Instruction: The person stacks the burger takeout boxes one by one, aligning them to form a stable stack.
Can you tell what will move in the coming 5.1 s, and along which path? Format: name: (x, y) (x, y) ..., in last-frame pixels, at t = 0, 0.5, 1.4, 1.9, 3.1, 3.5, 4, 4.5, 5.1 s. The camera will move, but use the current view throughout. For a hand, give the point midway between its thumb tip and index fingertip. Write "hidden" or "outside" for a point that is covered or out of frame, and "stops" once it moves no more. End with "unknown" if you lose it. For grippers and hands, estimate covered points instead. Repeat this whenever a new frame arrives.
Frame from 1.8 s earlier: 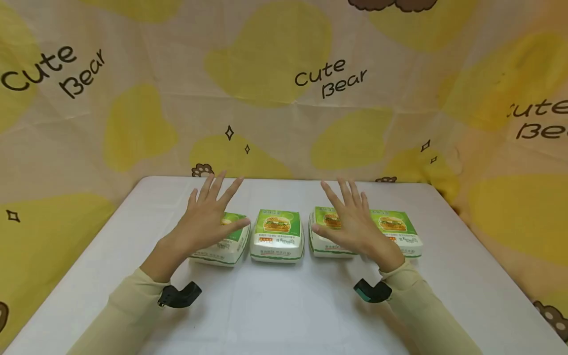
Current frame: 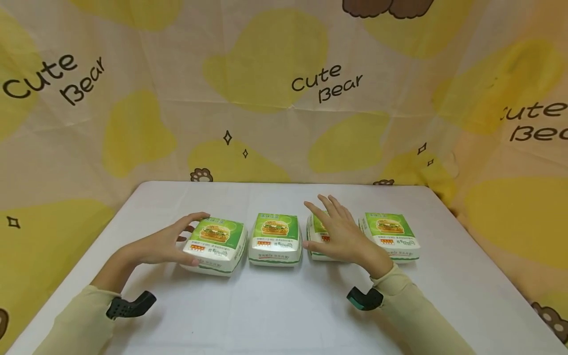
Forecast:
green and white burger box: (215, 246) (206, 249) (202, 253) (183, 266) stops
green and white burger box: (274, 240) (274, 240) (274, 240) (274, 240) (274, 240) (275, 239) (271, 233) (265, 225) (251, 221)
left hand: (200, 237) (189, 242) (178, 242) (180, 245) stops

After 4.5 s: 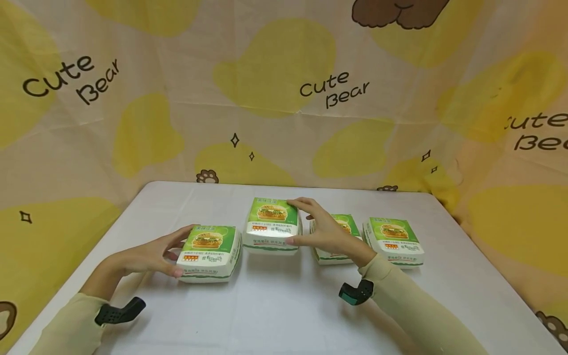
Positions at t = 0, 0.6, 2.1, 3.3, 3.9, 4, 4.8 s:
green and white burger box: (272, 226) (259, 221) (209, 228) (207, 232) stops
right hand: (283, 220) (272, 218) (220, 224) (218, 228) (219, 231) (220, 230) (258, 222)

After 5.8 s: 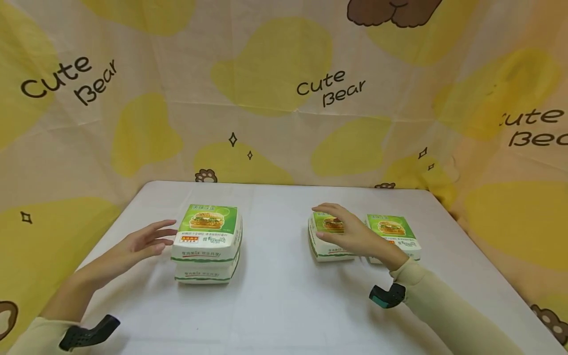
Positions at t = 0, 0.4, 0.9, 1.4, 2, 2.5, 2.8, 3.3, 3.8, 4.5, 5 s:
green and white burger box: (335, 237) (335, 237) (335, 237) (335, 237) (335, 237) (335, 237) (335, 237) (335, 235) (331, 230) (321, 218) (312, 214)
left hand: (164, 235) (160, 225) (162, 221) (177, 229) stops
right hand: (311, 222) (323, 220) (333, 218) (336, 220) (337, 225) (338, 227) (337, 230) (337, 231) (334, 224) (326, 213) (316, 208)

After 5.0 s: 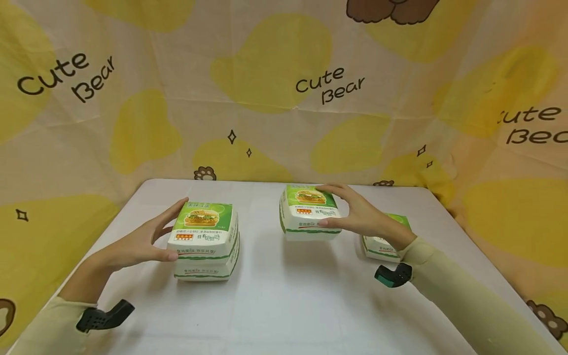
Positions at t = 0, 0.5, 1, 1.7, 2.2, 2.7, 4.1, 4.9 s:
green and white burger box: (311, 212) (299, 207) (283, 202) (250, 194) (227, 198) (206, 203) (200, 207) (202, 207)
right hand: (315, 206) (304, 202) (287, 196) (254, 189) (232, 191) (210, 194) (206, 199) (206, 199)

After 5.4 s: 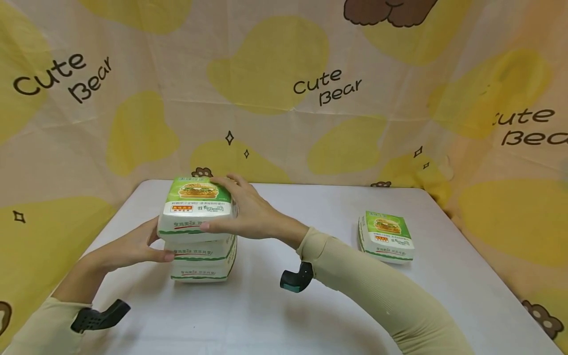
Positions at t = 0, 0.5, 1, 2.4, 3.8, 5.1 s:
left hand: (176, 235) (176, 235) (177, 235) (162, 222) (149, 200) (166, 204)
right hand: (202, 202) (202, 202) (203, 203) (213, 199) (309, 207) (383, 217)

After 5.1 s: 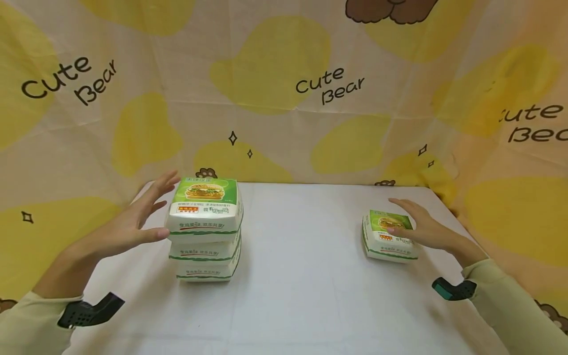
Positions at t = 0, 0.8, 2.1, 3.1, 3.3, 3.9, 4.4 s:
green and white burger box: (390, 237) (389, 236) (370, 219) (336, 203) (329, 196) (309, 188) (283, 175)
right hand: (387, 216) (393, 231) (375, 214) (342, 198) (334, 192) (315, 181) (287, 167)

